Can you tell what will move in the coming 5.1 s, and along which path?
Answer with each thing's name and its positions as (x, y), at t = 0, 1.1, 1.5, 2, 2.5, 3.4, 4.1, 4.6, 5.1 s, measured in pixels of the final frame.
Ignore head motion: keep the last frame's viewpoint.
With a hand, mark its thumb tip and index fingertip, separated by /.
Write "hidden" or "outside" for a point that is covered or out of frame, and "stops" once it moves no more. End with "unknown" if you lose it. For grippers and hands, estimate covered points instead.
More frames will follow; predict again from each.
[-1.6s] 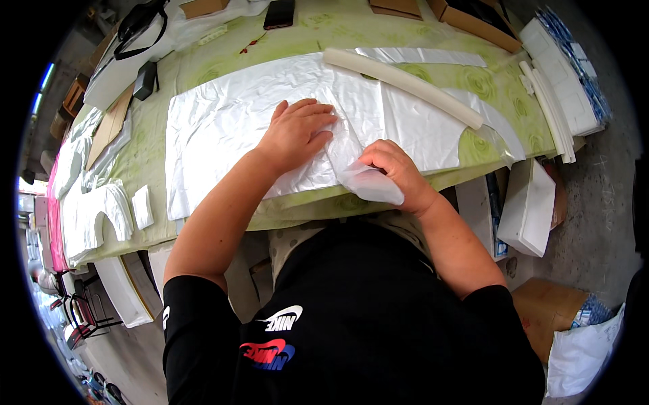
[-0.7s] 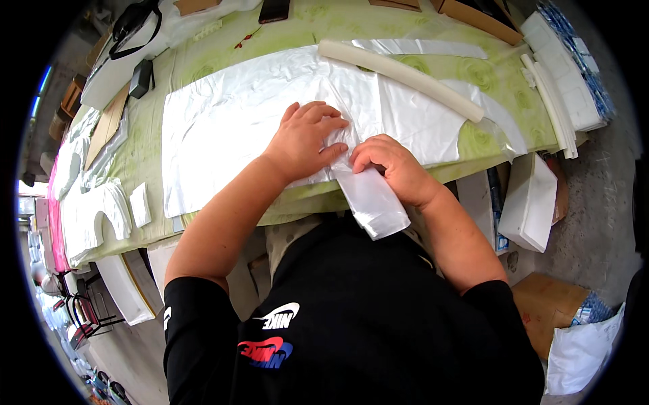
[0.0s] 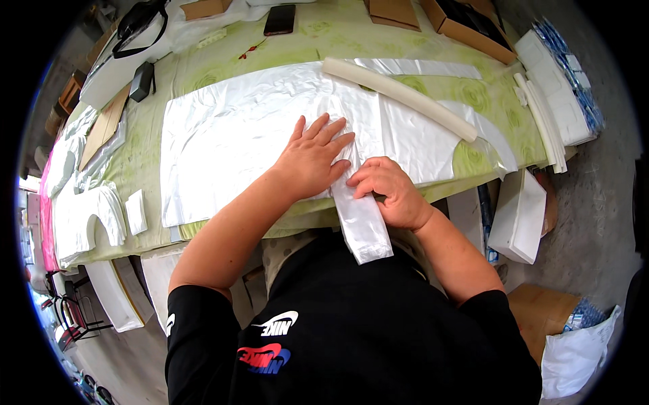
thin translucent plastic bag: (350, 184) (338, 143) (333, 149) (343, 149) (341, 186) (336, 155) (342, 168) (316, 207) (313, 219)
left hand: (342, 161)/(348, 133) (326, 195)/(327, 176) (330, 185)/(328, 145) (338, 196)/(338, 147) (312, 209)/(334, 180) (322, 168)/(311, 138) (346, 197)/(345, 159) (320, 220)/(328, 210) (307, 229)/(289, 197)
right hand: (359, 202)/(359, 195) (350, 162)/(358, 161) (346, 161)/(358, 159) (360, 178)/(364, 159) (368, 220)/(362, 206) (350, 170)/(357, 170) (350, 167)/(345, 138) (337, 213)/(322, 184) (321, 203)/(320, 190)

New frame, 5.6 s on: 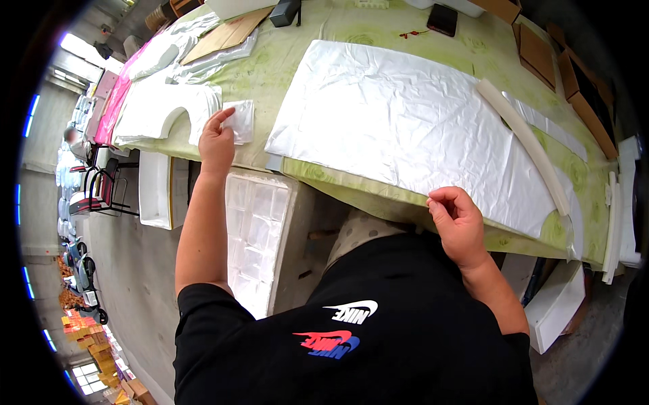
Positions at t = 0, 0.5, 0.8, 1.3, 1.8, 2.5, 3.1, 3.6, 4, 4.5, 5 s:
cream plastic tube: (529, 140) (529, 140) (535, 153) (515, 178) (494, 179) stops
thin translucent plastic bag: hidden (439, 140) (439, 140) (439, 140) (439, 140) (439, 140) (441, 143) (436, 136) (430, 137) (524, 158) (464, 155)
left hand: (230, 131)/(234, 112) (249, 126)/(256, 117) (378, 151)/(391, 147) (461, 194)/(475, 175) (453, 183)/(468, 163) (453, 179)/(463, 162) (517, 218)/(522, 203) (519, 202)/(515, 194) (518, 204)/(513, 195) (549, 170)/(542, 163) (390, 108)/(384, 84)
right hand: (431, 204)/(431, 197) (520, 181)/(527, 161) (545, 202)/(548, 175) (507, 240)/(523, 210) (515, 209)/(533, 191) (568, 228)/(588, 224) (496, 247)/(503, 237) (515, 246)/(521, 241) (520, 244)/(527, 239) (536, 189)/(559, 166) (543, 207)/(550, 198)

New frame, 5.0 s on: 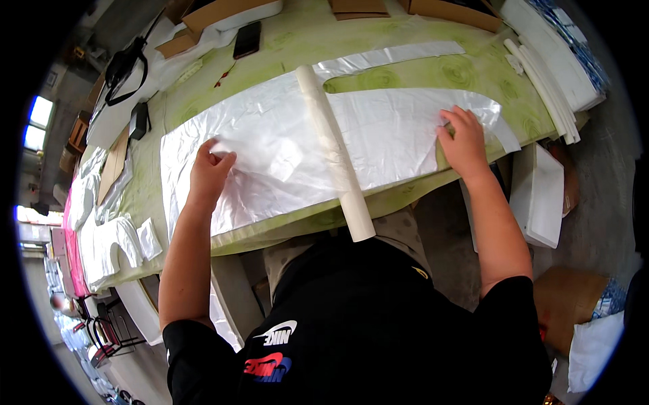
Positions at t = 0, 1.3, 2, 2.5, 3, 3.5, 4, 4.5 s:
cream plastic tube: (333, 150) (294, 165) (283, 168) (284, 167) (259, 175) (212, 190) (170, 207) (215, 191)
thin translucent plastic bag: (340, 137) (339, 127) (361, 117) (361, 129) (306, 137) (234, 165) (180, 191) (225, 158)
left hand: (232, 157)/(220, 140) (299, 166)/(300, 143) (287, 175)/(288, 152) (283, 172)/(277, 151) (254, 170)/(267, 163) (216, 188)/(220, 181) (191, 211)/(165, 187) (227, 185)/(198, 160)
right hand: (438, 129)/(440, 114) (326, 143)/(319, 119) (509, 77)/(529, 68) (341, 111)/(350, 78) (267, 210)/(257, 202) (239, 272)/(232, 269) (268, 276)/(259, 274) (258, 250)/(239, 207)

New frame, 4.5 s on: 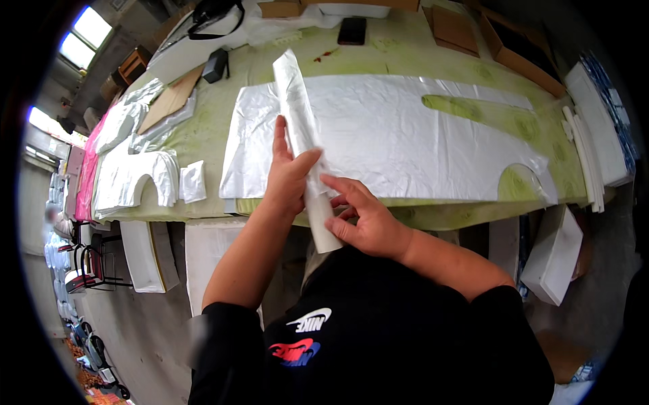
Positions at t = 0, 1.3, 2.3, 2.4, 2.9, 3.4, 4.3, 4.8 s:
cream plastic tube: (307, 152) (399, 184) (477, 269) (488, 254) (486, 213) (427, 158) (472, 144) (479, 153)
thin translucent plastic bag: (301, 130) (386, 169) (401, 157) (408, 144) (400, 130) (399, 168) (422, 161) (423, 178)
left hand: (315, 152)/(283, 119) (349, 105)/(341, 105) (371, 89)/(356, 72) (385, 116)/(368, 84) (415, 196)/(422, 142) (406, 220)/(435, 194) (398, 207)/(431, 187) (393, 212)/(421, 171)
right hand: (330, 224)/(325, 176) (427, 241)/(427, 199) (487, 325)/(496, 301) (491, 315)/(502, 290) (500, 285)/(508, 256) (465, 220)/(466, 185) (488, 199)/(495, 171) (442, 225)/(434, 195)

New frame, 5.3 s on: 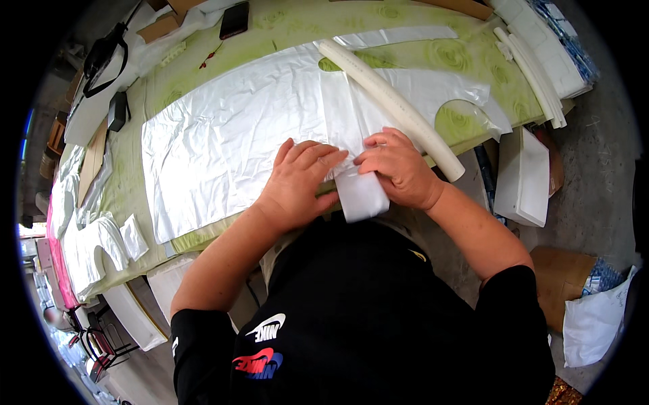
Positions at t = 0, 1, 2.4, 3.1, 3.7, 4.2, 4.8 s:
thin translucent plastic bag: (350, 152) (341, 123) (357, 137) (324, 201) (273, 221) (136, 231) (127, 227)
left hand: (331, 192)/(343, 148) (355, 174)/(342, 125) (352, 158)/(353, 122) (321, 207)/(329, 198) (262, 217)/(253, 204) (143, 226)/(129, 225) (137, 222)/(116, 219)
right hand: (372, 176)/(366, 173) (355, 141)/(363, 126) (371, 153)/(374, 147) (341, 190)/(339, 169) (305, 184)/(306, 176) (315, 189)/(313, 182) (366, 147)/(363, 136)

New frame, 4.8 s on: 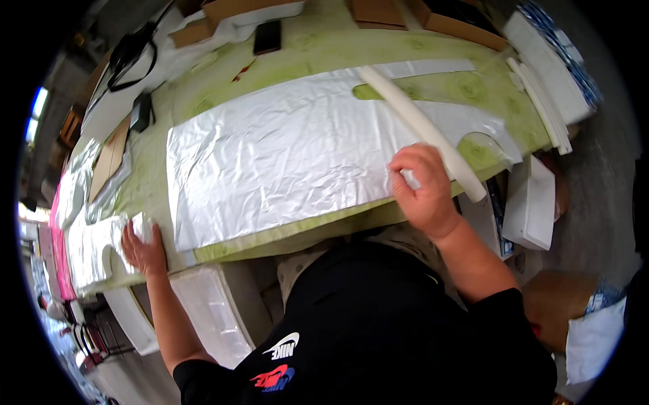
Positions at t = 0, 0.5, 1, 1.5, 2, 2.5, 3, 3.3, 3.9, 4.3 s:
cream plastic tube: (426, 129) (389, 139) (377, 167) (377, 167) (377, 167) (377, 167) (377, 167) (377, 167) (359, 167) (360, 168)
thin translucent plastic bag: (309, 152) (309, 152) (309, 152) (309, 151) (380, 143) (398, 129) (388, 124) (347, 151) (357, 138) (361, 140)
left hand: (152, 227)/(130, 220) (251, 199)/(237, 166) (387, 181)/(391, 156) (418, 160)/(412, 153) (418, 152)/(412, 148) (413, 153)/(405, 149) (391, 106)/(387, 108) (231, 143)/(232, 142) (312, 154)/(315, 134) (219, 187)/(229, 157)
right hand: (397, 175)/(397, 164) (410, 205)/(412, 171) (417, 194)/(420, 167) (432, 209)/(429, 198) (426, 189)/(425, 177) (441, 138)/(449, 110) (422, 144)/(435, 104) (492, 129)/(502, 120) (387, 217)/(383, 208) (393, 214)/(389, 205)

